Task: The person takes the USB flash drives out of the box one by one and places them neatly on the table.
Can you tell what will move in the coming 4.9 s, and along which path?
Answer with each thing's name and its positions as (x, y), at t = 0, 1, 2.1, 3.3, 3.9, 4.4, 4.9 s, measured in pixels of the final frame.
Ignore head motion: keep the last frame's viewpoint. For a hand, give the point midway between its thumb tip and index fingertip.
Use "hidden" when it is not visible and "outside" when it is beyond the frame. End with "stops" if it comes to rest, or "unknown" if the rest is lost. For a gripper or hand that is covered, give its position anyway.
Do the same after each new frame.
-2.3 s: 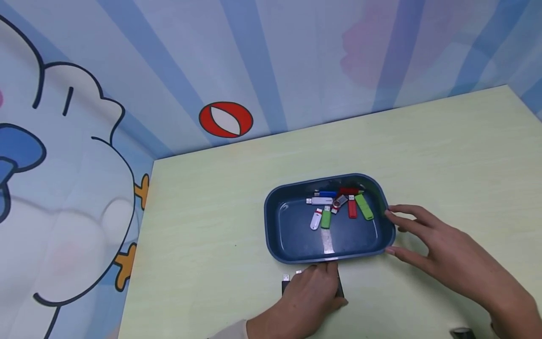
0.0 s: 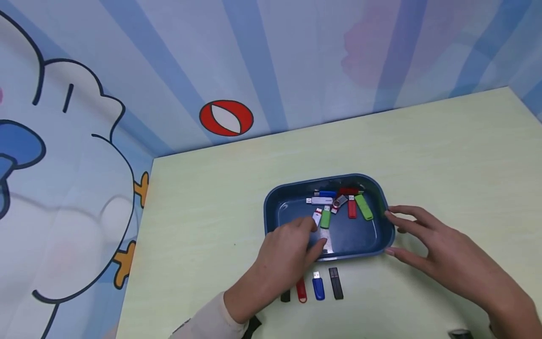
left hand: (318, 232) (311, 217) (315, 215) (314, 214) (315, 214) (317, 217) (320, 217)

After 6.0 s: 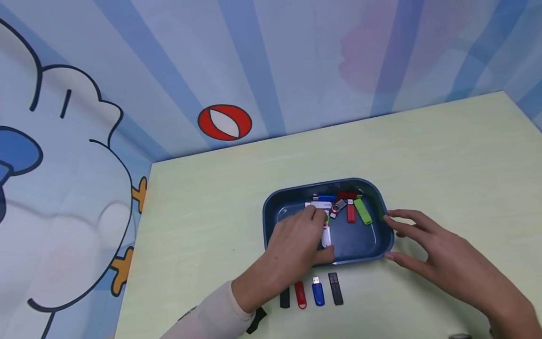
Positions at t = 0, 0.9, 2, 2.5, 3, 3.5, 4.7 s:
white USB flash drive with red trim: (326, 235) (336, 248) (346, 273) (350, 285) (354, 291) stops
left hand: (326, 227) (334, 242) (344, 269) (348, 279) (352, 286) stops

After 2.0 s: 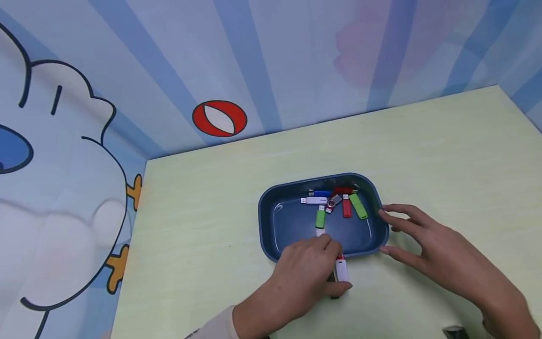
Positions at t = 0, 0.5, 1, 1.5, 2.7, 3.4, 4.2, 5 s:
white USB flash drive with red trim: (341, 268) (345, 280) (349, 286) stops
left hand: (339, 264) (343, 274) (347, 281) stops

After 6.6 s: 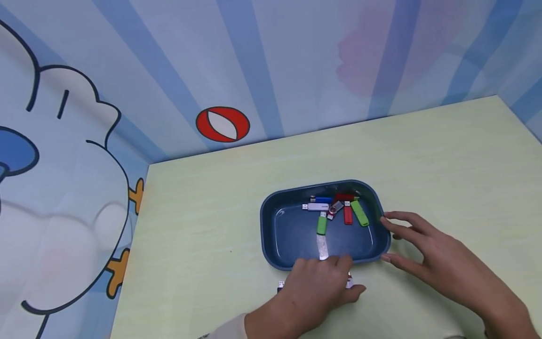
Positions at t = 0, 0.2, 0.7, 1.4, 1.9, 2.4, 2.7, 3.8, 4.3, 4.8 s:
left hand: (348, 272) (343, 264) (333, 245) (320, 230) (317, 226) (319, 220) (319, 221) stops

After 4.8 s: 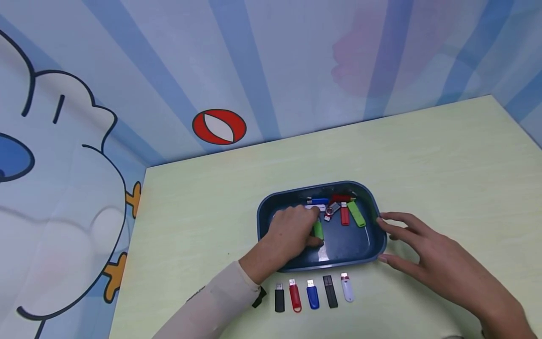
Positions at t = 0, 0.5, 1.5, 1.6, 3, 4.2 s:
green USB flash drive: (318, 228) (318, 229) (325, 230) (326, 230) (334, 236) (347, 254)
left hand: (317, 225) (316, 227) (322, 225) (323, 224) (329, 231) (341, 249)

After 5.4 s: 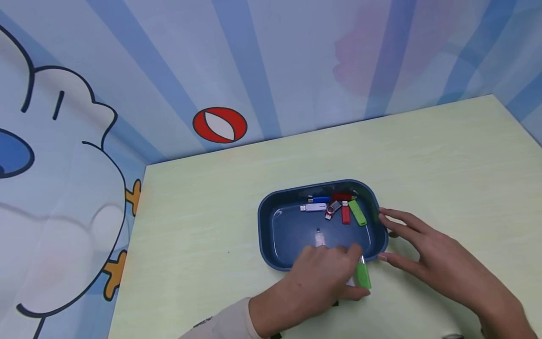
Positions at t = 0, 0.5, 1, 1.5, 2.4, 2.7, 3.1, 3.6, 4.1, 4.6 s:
green USB flash drive: (362, 274) (370, 283) (372, 290) (372, 292) (375, 294) stops
left hand: (356, 269) (363, 277) (366, 284) stops

